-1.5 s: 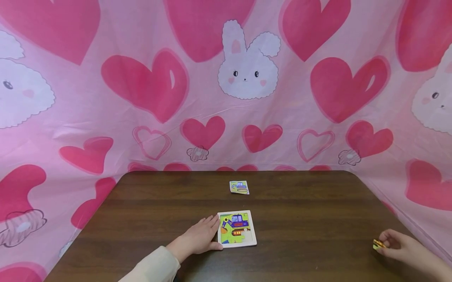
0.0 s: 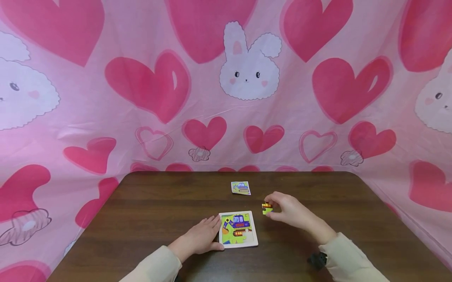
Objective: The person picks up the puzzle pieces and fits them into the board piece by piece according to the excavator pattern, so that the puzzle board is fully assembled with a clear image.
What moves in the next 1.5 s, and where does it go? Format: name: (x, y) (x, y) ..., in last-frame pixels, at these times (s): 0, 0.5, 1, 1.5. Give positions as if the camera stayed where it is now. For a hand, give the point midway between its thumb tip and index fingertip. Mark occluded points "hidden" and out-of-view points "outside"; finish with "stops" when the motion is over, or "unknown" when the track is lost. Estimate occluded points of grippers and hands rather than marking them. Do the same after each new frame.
orange and green puzzle piece: (267, 208) (249, 232) stops
right hand: (267, 212) (248, 236) (246, 240) (246, 242)

